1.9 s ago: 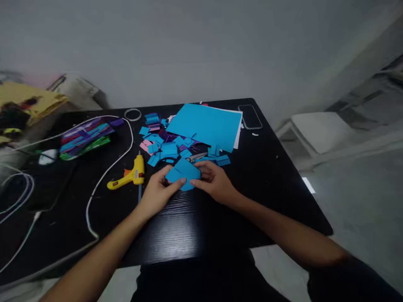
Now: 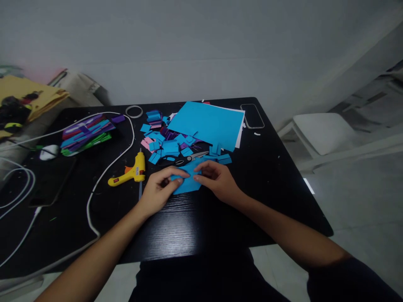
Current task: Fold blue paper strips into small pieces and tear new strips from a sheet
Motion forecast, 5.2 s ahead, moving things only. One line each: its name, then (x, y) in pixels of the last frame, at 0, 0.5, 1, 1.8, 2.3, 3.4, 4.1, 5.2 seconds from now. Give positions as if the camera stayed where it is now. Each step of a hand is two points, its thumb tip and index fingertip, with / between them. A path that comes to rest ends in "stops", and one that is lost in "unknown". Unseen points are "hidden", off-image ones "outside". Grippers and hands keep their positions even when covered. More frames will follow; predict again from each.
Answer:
small creased blue paper: (186, 180) (186, 180) (188, 181) (188, 168) (188, 164) (187, 163) (189, 164) (185, 172)
left hand: (183, 178)/(188, 177) (186, 179)/(178, 172) (187, 177)/(182, 171) (183, 174)/(184, 166) (188, 182)/(183, 164) (184, 177)/(181, 174) (185, 177)/(173, 164) (175, 166)/(174, 175)
right hand: (192, 178)/(195, 173) (193, 176)/(194, 170) (192, 175)/(196, 174) (197, 173)/(196, 166) (194, 180)/(195, 167) (194, 176)/(195, 172) (197, 169)/(202, 157) (195, 170)/(199, 173)

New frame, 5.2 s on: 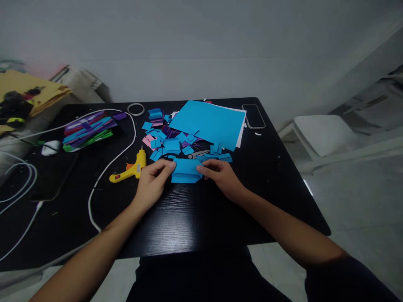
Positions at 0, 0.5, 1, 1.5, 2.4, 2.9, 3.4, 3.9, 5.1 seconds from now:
small creased blue paper: (186, 170) (189, 169) (191, 173) (192, 174) (189, 172) (189, 174) (189, 173) (186, 163) (187, 160)
left hand: (176, 164)/(175, 172) (176, 165)/(176, 157) (182, 172)/(181, 162) (183, 173)/(180, 165) (177, 168)/(180, 165) (183, 174)/(175, 162) (185, 175)/(183, 172) (179, 173)/(181, 170) (182, 173)/(180, 169)
right hand: (196, 168)/(200, 171) (197, 172)/(199, 157) (200, 164)/(200, 165) (202, 163)/(201, 163) (204, 166)/(200, 167) (195, 175)/(201, 168) (196, 174)/(198, 168) (197, 174)/(196, 168) (198, 174)/(197, 162)

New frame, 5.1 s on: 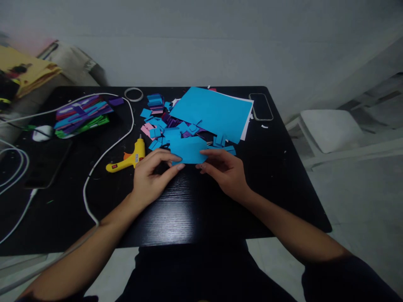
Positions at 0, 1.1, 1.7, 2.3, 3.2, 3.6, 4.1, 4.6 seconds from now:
small creased blue paper: (189, 152) (191, 154) (189, 163) (192, 168) (193, 170) (192, 168) (195, 175) (194, 174)
left hand: (183, 165)/(181, 161) (181, 163)/(183, 155) (180, 161)/(178, 160) (185, 165)/(184, 162) (189, 167)/(190, 164) (189, 165)/(188, 160) (194, 168)/(185, 173) (186, 162)/(189, 162)
right hand: (200, 167)/(199, 153) (202, 158)/(202, 156) (200, 161)/(200, 160) (198, 164)/(199, 155) (200, 160)/(200, 155) (197, 164)/(200, 156) (194, 169)/(197, 159) (194, 168)/(194, 165)

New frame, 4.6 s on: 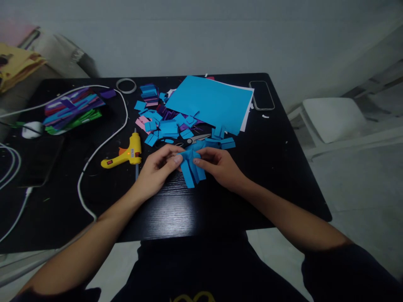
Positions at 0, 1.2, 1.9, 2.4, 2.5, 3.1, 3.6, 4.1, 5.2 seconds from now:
small creased blue paper: (192, 168) (198, 160) (194, 158) (189, 158) (190, 159) (192, 161) (192, 160) (190, 160) (192, 156)
left hand: (183, 156)/(187, 155) (180, 164)/(184, 167) (186, 164)/(185, 152) (182, 157)/(182, 156) (182, 158)/(182, 156) (183, 167)/(183, 158) (184, 162)/(181, 157) (182, 161)/(182, 152) (179, 155)/(178, 150)
right hand: (192, 161)/(191, 159) (196, 158)/(195, 151) (196, 158)/(201, 140) (195, 159)/(195, 159) (195, 159)/(195, 158) (193, 164)/(193, 157) (194, 162)/(195, 152) (194, 161)/(195, 155) (190, 172)/(194, 141)

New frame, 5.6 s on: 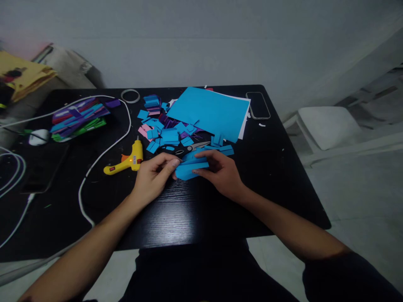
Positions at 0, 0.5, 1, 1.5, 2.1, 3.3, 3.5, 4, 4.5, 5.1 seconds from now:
small creased blue paper: (191, 168) (193, 165) (192, 160) (191, 158) (192, 161) (191, 159) (194, 159) (193, 177) (191, 168) (189, 170)
left hand: (178, 160)/(180, 164) (184, 167)/(180, 161) (181, 161)/(178, 157) (183, 166)/(182, 156) (180, 165)/(183, 162) (183, 175)/(189, 177) (186, 180)/(191, 177) (185, 171)/(186, 172) (178, 164)/(178, 160) (183, 169)/(183, 164)
right hand: (193, 171)/(195, 158) (198, 161)/(199, 152) (201, 160)/(211, 155) (196, 166)/(196, 155) (194, 167)/(197, 164) (197, 161)/(199, 152) (198, 159)/(203, 153) (189, 176)/(190, 165) (193, 169)/(195, 164) (193, 169)/(195, 164)

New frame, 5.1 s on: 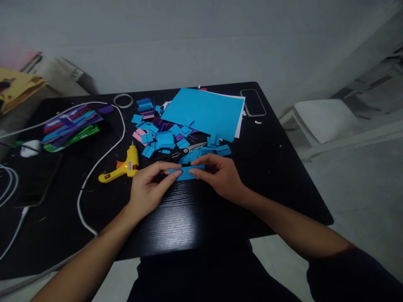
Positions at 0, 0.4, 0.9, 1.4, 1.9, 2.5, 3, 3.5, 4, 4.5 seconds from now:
small creased blue paper: (186, 173) (187, 167) (184, 163) (184, 163) (184, 169) (183, 170) (184, 171) (183, 171) (186, 170) (183, 172)
left hand: (180, 173)/(180, 167) (176, 171)/(179, 171) (174, 173)/(180, 172) (177, 171)/(179, 170) (183, 178)/(184, 170) (182, 179)/(183, 171) (179, 177)/(180, 174) (177, 177)/(178, 173) (180, 179)/(182, 178) (180, 180)/(180, 171)
right hand: (189, 172)/(191, 166) (189, 173)/(194, 167) (191, 173)/(194, 164) (192, 172)/(192, 166) (191, 176)/(189, 170) (190, 176)/(190, 169) (192, 175)/(194, 166) (192, 174)/(192, 172) (196, 175)/(192, 178) (195, 174)/(191, 173)

